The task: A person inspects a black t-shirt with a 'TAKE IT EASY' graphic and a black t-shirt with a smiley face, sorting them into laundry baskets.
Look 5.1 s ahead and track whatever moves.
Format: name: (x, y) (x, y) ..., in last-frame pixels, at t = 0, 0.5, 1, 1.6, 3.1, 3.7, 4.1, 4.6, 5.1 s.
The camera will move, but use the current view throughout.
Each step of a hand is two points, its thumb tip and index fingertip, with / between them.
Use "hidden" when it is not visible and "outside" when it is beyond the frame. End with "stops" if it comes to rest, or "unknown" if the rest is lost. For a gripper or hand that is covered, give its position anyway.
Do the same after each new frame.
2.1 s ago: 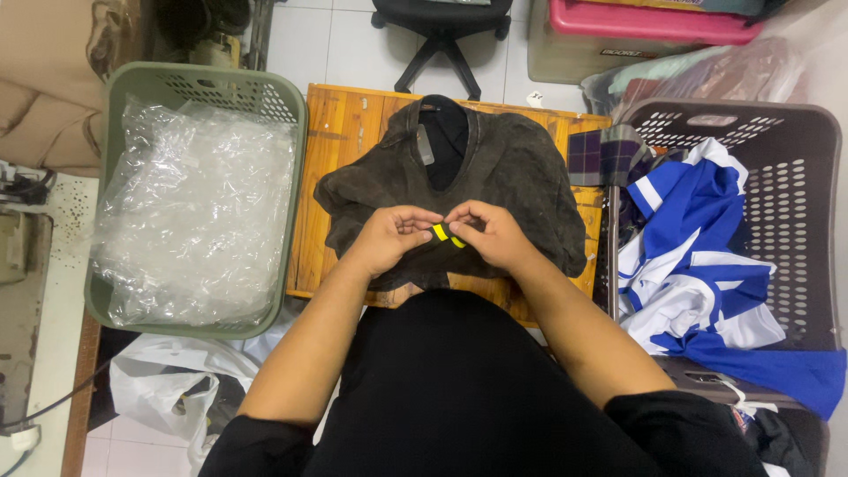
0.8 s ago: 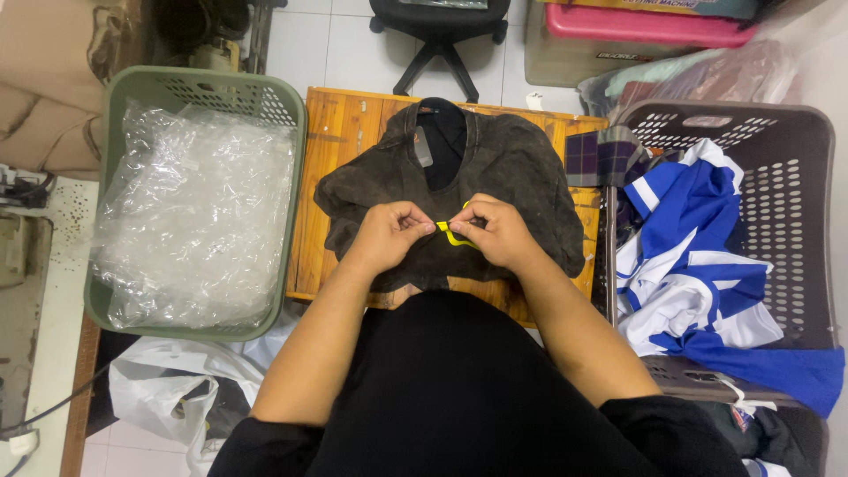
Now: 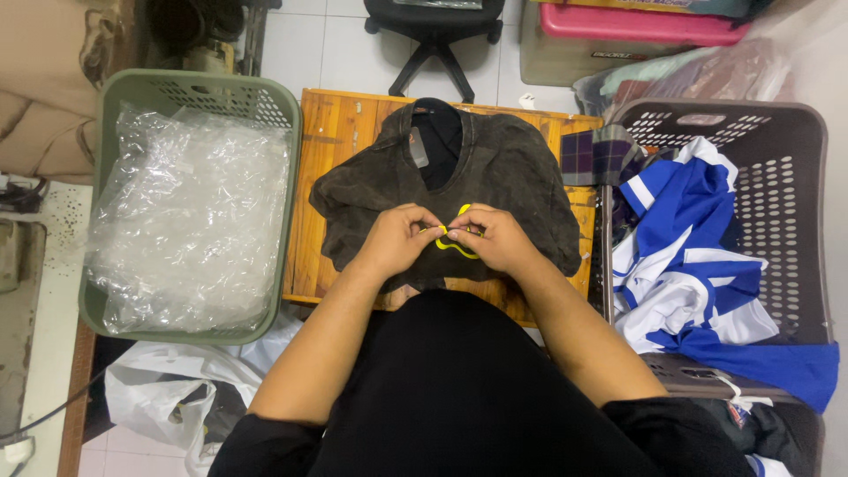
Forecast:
faded black smiley t-shirt: (445, 201) (445, 203) (446, 206) (446, 212) (448, 222) (441, 219) (440, 220) (446, 241) (440, 243)
left hand: (439, 234)/(439, 227) (428, 238)/(429, 235) (437, 230)/(437, 229) (397, 203)/(401, 208) (345, 180)/(339, 170) (399, 242)/(397, 237) (400, 269)/(398, 262) (406, 247)/(415, 210) (412, 226)/(401, 227)
right hand: (452, 238)/(450, 229) (455, 233)/(456, 232) (458, 222)/(455, 216) (470, 238)/(467, 221) (492, 217)/(492, 215) (482, 236)/(484, 230) (484, 264)/(485, 256) (481, 301)/(478, 299) (443, 231)/(454, 233)

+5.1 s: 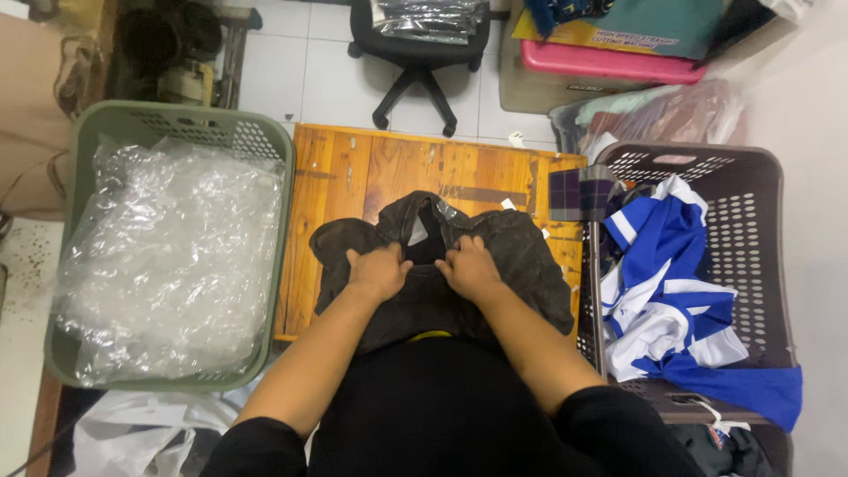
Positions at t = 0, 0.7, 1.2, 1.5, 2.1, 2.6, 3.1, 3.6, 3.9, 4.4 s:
faded black smiley t-shirt: (437, 278) (442, 272) (435, 284) (439, 291) (447, 297) (469, 310) (530, 313) (543, 290) (584, 312) (606, 362)
left hand: (410, 263)/(399, 264) (396, 188)/(391, 201) (389, 206)/(401, 203) (402, 199)/(415, 196) (401, 216)/(410, 228) (474, 324)/(453, 230) (548, 261)/(543, 236) (547, 368)/(582, 367) (517, 349)/(526, 247) (636, 370)/(628, 325)
right hand: (439, 265)/(449, 266) (486, 242)/(496, 221) (431, 263)/(431, 227) (425, 268)/(424, 204) (484, 201)/(480, 213) (509, 202)/(500, 207) (546, 320)/(563, 214) (504, 313)/(542, 272) (541, 327)/(588, 304) (575, 432)/(623, 438)

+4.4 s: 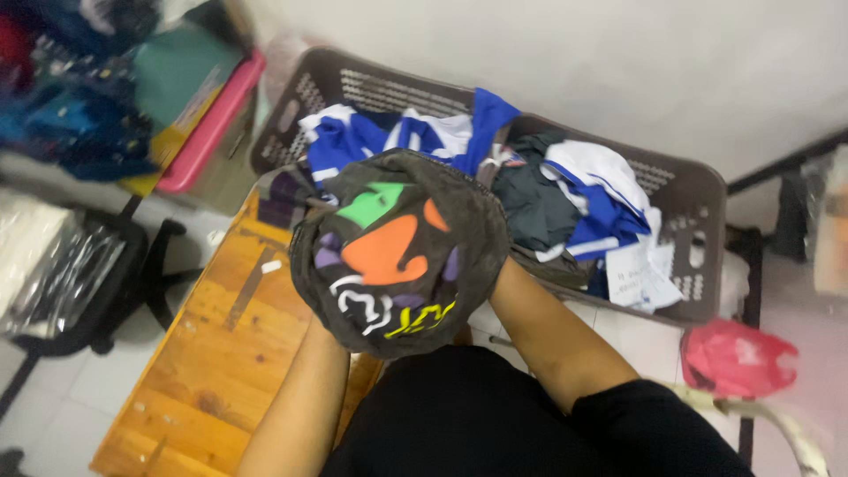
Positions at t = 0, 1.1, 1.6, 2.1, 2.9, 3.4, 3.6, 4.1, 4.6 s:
faded black smiley t-shirt: (398, 252) (562, 187) (542, 195) (528, 208) hidden hidden hidden hidden hidden
left hand: (377, 248)/(354, 234) (390, 301)/(386, 292) (376, 384)/(360, 376) (356, 412)/(340, 413) outside outside outside outside outside
right hand: (474, 283)/(490, 244) (536, 196)/(557, 169) (511, 213)/(531, 185) (520, 184)/(516, 154) (336, 368)/(304, 359) (352, 365)/(298, 398) (350, 367)/(302, 399) (348, 406)/(304, 418) (339, 430)/(301, 443)

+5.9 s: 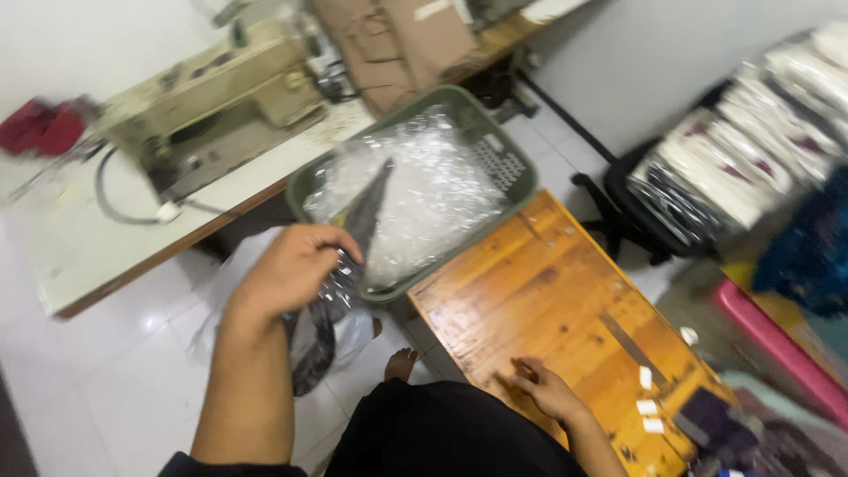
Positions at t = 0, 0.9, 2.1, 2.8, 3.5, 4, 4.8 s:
folded black t-shirt in clear plastic bag: (342, 272) (551, 353) (555, 337) (554, 335) (545, 331) (559, 327) (576, 344)
white handwritten paper note: hidden (552, 357) (554, 339) (553, 338) (541, 329) (557, 324) (573, 337)
left hand: (328, 264)/(361, 265) (481, 358)/(474, 318) (523, 366)/(491, 353) (542, 426)/(515, 362) (465, 314)/(459, 289) (507, 348)/(495, 304) (520, 371)/(515, 362)
right hand: (512, 378)/(514, 361) (574, 438)/(577, 438) (569, 431)/(577, 390) (595, 418)/(601, 377) (568, 440)/(570, 438) (568, 433)/(563, 392) (609, 430)/(615, 419)

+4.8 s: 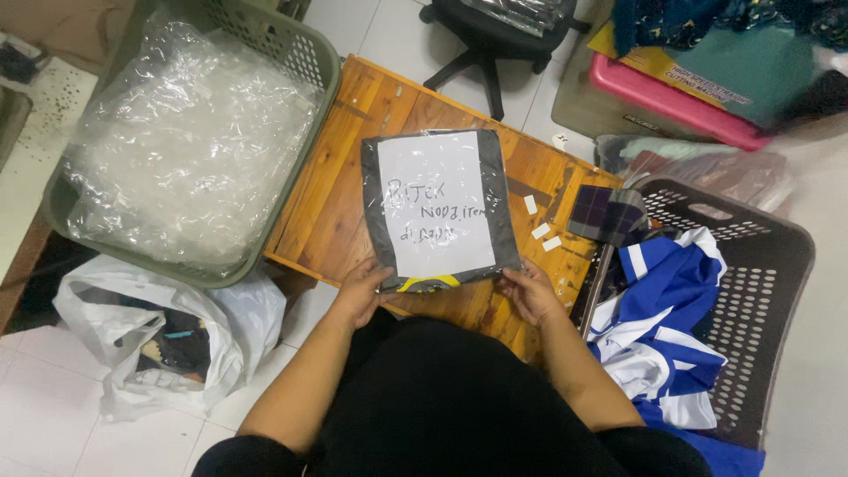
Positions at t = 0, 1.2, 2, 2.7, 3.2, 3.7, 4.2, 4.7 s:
folded black t-shirt in clear plastic bag: (439, 209) (432, 210) (406, 238) (382, 218) (368, 197) (382, 180) (380, 205) (359, 199)
white handwritten paper note: (435, 204) (432, 209) hidden hidden hidden hidden (365, 210) (376, 198)
left hand: (396, 268)/(392, 259) (375, 265)/(371, 260) (380, 157)/(380, 165) (367, 151)/(362, 137) (386, 222)/(396, 206) (390, 198)/(402, 189) (354, 255)/(363, 251) (359, 250)/(364, 249)
right hand: (502, 271)/(505, 257) (505, 274)/(510, 258) (394, 248)/(425, 211) (414, 210)/(413, 198) (430, 178)/(431, 175) (441, 211)/(452, 208) (499, 179)/(532, 159) (413, 220)/(416, 219)

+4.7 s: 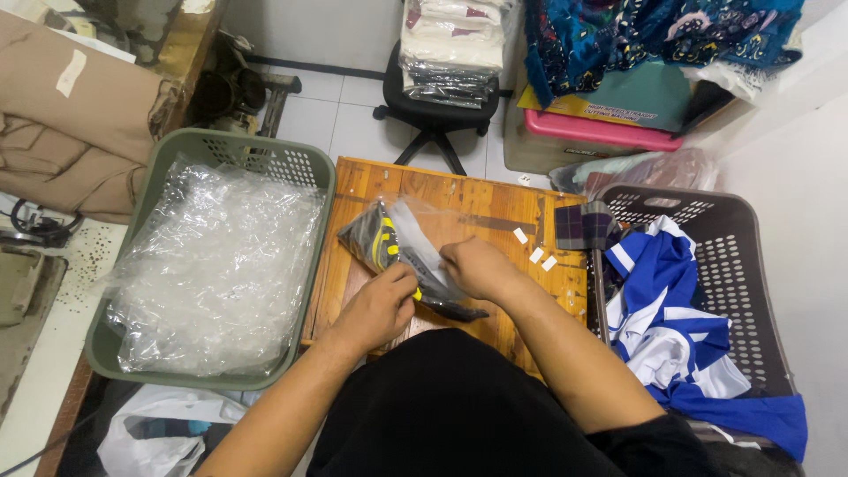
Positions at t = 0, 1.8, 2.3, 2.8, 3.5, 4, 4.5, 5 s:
folded black t-shirt in clear plastic bag: (400, 258) hidden hidden (407, 244) (435, 254) (406, 254) (395, 272) (403, 274)
white handwritten paper note: (421, 249) outside outside outside hidden hidden hidden hidden
right hand: (445, 265)/(445, 265) outside outside outside (478, 283)/(493, 297) (466, 253)/(460, 265) (467, 227)/(465, 238) (476, 207)/(472, 209)

